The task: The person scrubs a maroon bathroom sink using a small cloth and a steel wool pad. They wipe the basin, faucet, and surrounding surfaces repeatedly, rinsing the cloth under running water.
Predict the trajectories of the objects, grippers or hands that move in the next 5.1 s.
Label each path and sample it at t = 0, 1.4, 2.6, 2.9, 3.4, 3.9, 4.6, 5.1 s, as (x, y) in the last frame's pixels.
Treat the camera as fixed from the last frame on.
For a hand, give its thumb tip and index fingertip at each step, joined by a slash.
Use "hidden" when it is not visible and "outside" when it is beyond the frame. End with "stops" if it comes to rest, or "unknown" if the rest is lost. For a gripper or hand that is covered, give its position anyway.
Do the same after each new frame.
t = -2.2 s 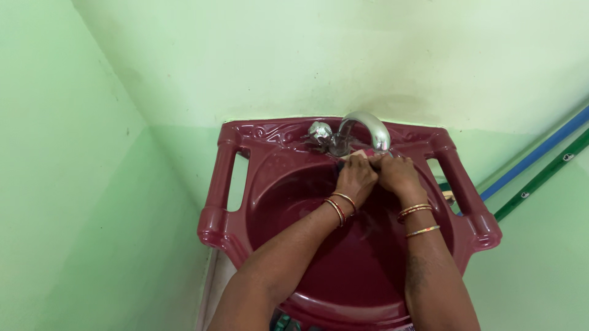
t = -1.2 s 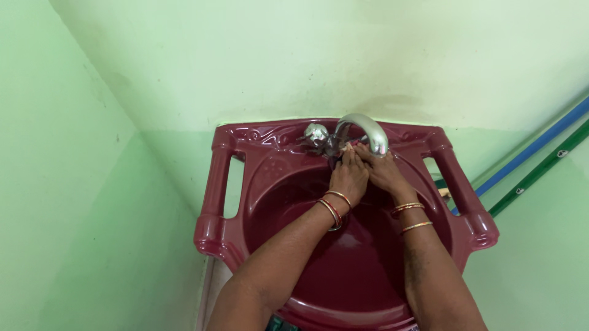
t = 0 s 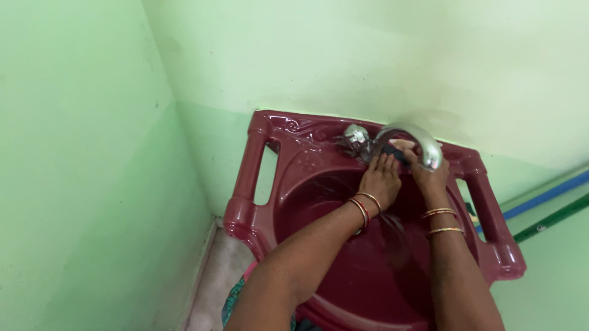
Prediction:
pink and dark grey patterned cloth: (400, 150) (385, 132) (406, 155) (398, 152) (404, 151) (411, 184) (419, 182) (415, 175)
left hand: (393, 179)/(392, 160) (398, 199)/(395, 172) (401, 195)/(398, 192) (396, 189)/(393, 190) (398, 176)/(400, 169) (394, 183)/(405, 165) (397, 192)/(401, 169) (391, 186)/(396, 162)
right hand: (409, 151)/(420, 151) (402, 133)/(390, 135) (412, 151)/(420, 138) (398, 153)/(404, 137) (411, 153)/(417, 144) (420, 178)/(415, 174) (397, 196)/(403, 172) (391, 198)/(391, 164)

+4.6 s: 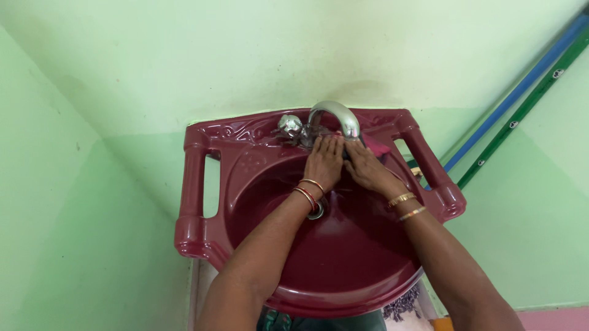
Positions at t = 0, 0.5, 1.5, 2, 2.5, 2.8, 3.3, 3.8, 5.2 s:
pink and dark grey patterned cloth: (361, 146) (356, 140) (364, 136) (391, 143) (413, 158) (430, 179) (441, 188) (448, 202) (464, 180)
left hand: (343, 160)/(341, 138) (336, 157)/(334, 133) (343, 164)/(342, 137) (374, 181)/(378, 147) (395, 194)/(404, 165) (414, 207)/(414, 185) (430, 215)/(425, 188) (431, 229)/(428, 211) (485, 213)/(477, 206)
right hand: (346, 164)/(346, 140) (342, 168)/(334, 135) (353, 173)/(348, 135) (379, 172)/(382, 145) (409, 187)/(410, 163) (424, 204)/(424, 183) (439, 209)/(435, 191) (450, 230)/(446, 208) (477, 213)/(464, 201)

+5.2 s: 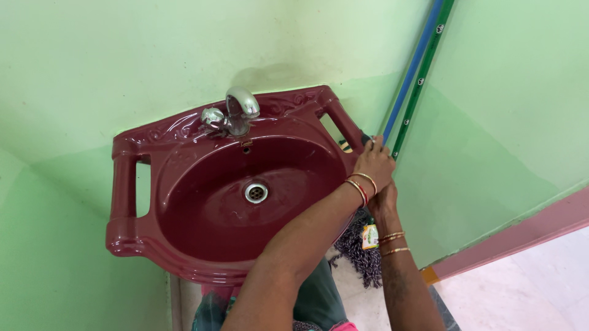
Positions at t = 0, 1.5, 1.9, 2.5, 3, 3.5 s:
pink and dark grey patterned cloth: (368, 142) (319, 125) (315, 133) (299, 120) (302, 124) (288, 124)
left hand: (386, 166)/(382, 162) (311, 153)/(310, 133) (309, 170)/(308, 144) (292, 151)/(291, 128) (294, 155)/(292, 131) (284, 158)/(280, 133)
right hand: (387, 169)/(376, 161) (318, 147)/(313, 132) (317, 156)/(312, 140) (301, 141)/(298, 125) (303, 145)/(300, 129) (291, 143)/(290, 128)

